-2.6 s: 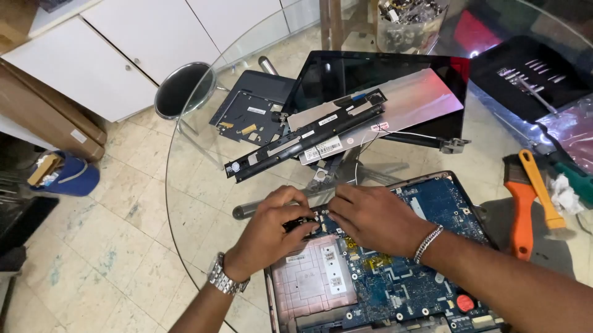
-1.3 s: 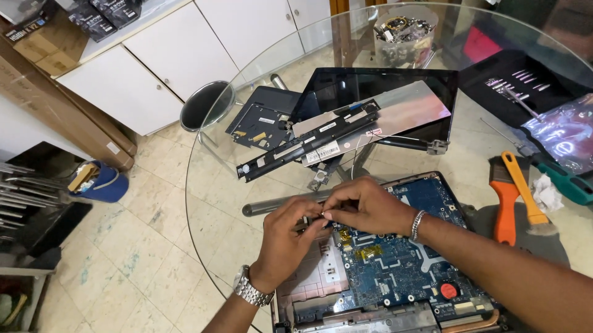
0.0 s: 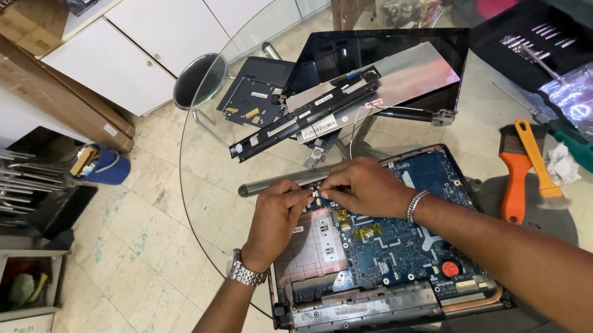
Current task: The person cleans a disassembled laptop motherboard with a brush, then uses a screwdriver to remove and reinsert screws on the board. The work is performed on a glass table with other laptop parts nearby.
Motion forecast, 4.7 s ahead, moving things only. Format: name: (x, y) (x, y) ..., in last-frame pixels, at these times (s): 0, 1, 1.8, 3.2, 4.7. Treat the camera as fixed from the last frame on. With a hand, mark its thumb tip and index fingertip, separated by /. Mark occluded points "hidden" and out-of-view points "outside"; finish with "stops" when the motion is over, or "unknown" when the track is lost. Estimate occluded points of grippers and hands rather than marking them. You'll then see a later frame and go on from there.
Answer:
small white ribbon cable: (313, 196) (315, 195) (314, 195) (286, 211) (291, 212)
left hand: (311, 196)/(315, 190) (312, 201)/(315, 197) (314, 194)/(318, 192) (273, 206)/(281, 198) (291, 208)/(285, 207)

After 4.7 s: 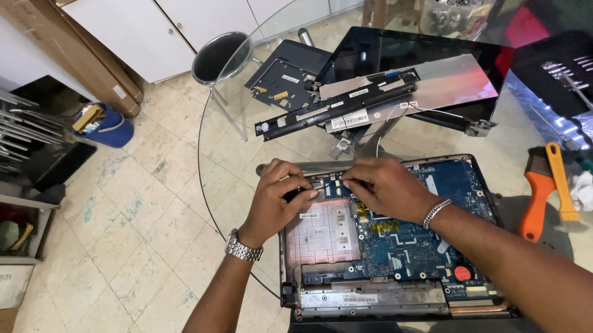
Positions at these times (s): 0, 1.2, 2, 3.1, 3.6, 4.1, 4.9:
small white ribbon cable: (315, 195) (325, 188) (331, 194) (333, 192) stops
left hand: (316, 192)/(310, 189) (323, 193)/(327, 186) (330, 194)/(333, 193) (330, 197)/(336, 194) (331, 197)/(332, 186) (335, 196)/(334, 187) (327, 200)/(329, 191)

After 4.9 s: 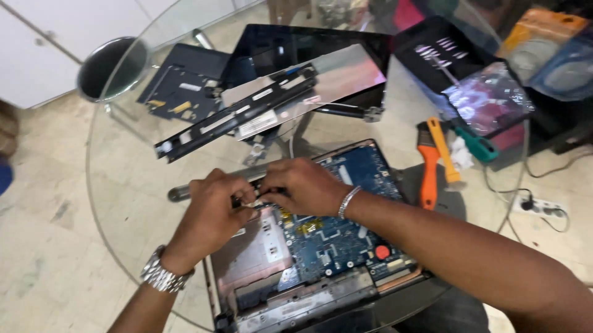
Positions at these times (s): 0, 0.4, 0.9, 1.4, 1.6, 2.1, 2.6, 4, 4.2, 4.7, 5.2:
small white ribbon cable: (254, 203) (255, 202) (253, 200) (251, 202) (252, 202) (253, 202) (253, 203) (239, 207) stops
left hand: (249, 214)/(248, 205) (247, 208)/(249, 201) (249, 208)/(249, 207) (246, 205)/(246, 203) (247, 205)/(250, 206) (247, 206)/(251, 207) (251, 202)/(248, 203) (261, 122)/(266, 121) (298, 150)/(310, 136) (312, 184)/(305, 157) (312, 185)/(306, 159)
right hand: (267, 199)/(267, 194) (262, 200)/(263, 194) (262, 197)/(260, 194) (264, 197)/(259, 193) (264, 197)/(260, 192) (264, 197)/(261, 194) (267, 198)/(264, 195) (275, 179)/(267, 182) (301, 151)/(295, 156) (323, 165)/(329, 165) (331, 152)/(330, 152)

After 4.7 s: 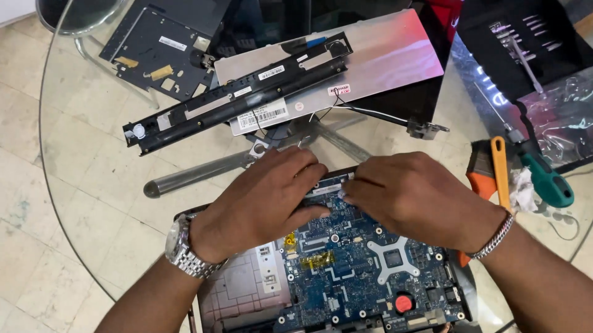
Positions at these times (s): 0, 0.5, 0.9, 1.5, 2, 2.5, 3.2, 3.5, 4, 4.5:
yellow-handled brush: (501, 173) (501, 173) (501, 173) (497, 183) (533, 188) (400, 281) (381, 301) (368, 322) (313, 321) (279, 314)
left hand: (329, 216)/(323, 176) (328, 214)/(323, 176) (330, 212)/(330, 171) (327, 214)/(327, 169) (326, 215)/(322, 181) (312, 263)/(341, 170) (303, 262)/(339, 171) (306, 253)/(339, 177) (312, 211)/(331, 175) (303, 208)/(306, 206)
right hand: (348, 194)/(355, 195) (363, 184)/(360, 182) (579, 98)/(582, 89) (520, 228)/(535, 223) (514, 234)/(533, 225) (357, 276)/(357, 265) (305, 301)/(292, 288) outside/(299, 314) outside/(241, 319) (209, 332)/(188, 324)

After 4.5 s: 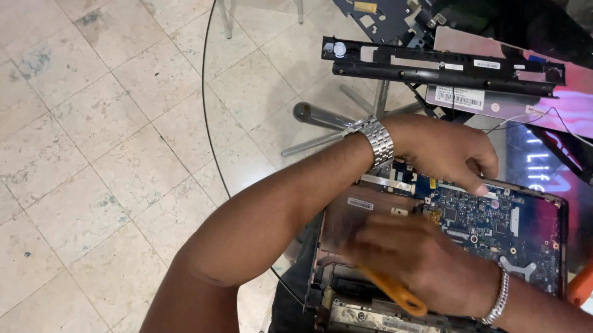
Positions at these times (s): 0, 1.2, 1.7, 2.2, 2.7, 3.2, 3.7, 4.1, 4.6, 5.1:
yellow-handled brush: (385, 280) (380, 305) (368, 298) (394, 292) (403, 260) (430, 239) (428, 241) (400, 241) (399, 228) (414, 244)
left hand: (488, 196)/(472, 196) (458, 207)/(480, 175) (439, 212)/(476, 181) (456, 213)/(482, 174) (464, 195)/(480, 175) (481, 174)/(449, 168) (528, 133)/(488, 177) (492, 181)/(452, 164) (498, 181)/(456, 166) (494, 180)/(455, 168)
right hand: (347, 267)/(339, 251) (343, 308)/(326, 291) (341, 304)/(336, 279) (381, 293)/(353, 284) (389, 258)/(374, 249) (423, 224)/(405, 210) (399, 229)/(388, 213) (384, 229)/(375, 208) (406, 220)/(377, 196) (423, 226)/(416, 220)

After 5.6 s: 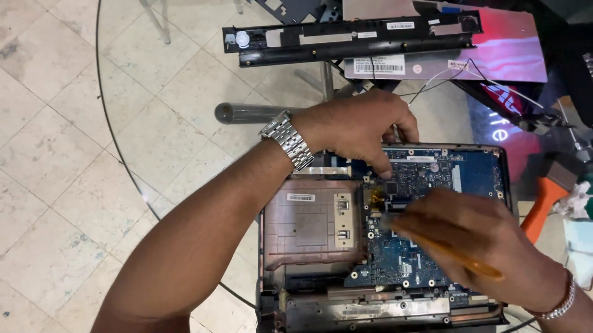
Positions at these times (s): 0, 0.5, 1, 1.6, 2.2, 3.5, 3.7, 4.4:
yellow-handled brush: (440, 247) (465, 299) outside (558, 325) outside outside outside outside
left hand: (387, 182)/(410, 148) (391, 183)/(416, 147) (398, 214)/(436, 140) (401, 215)/(433, 138) (396, 216)/(430, 138) (397, 214)/(431, 139) (400, 215)/(433, 139) (395, 218)/(431, 149)
right hand: (413, 236)/(391, 219) (419, 271)/(412, 252) (466, 301)/(458, 276) (522, 286)/(520, 273) (511, 319)/(508, 291) outside/(488, 327) outside/(507, 322) outside

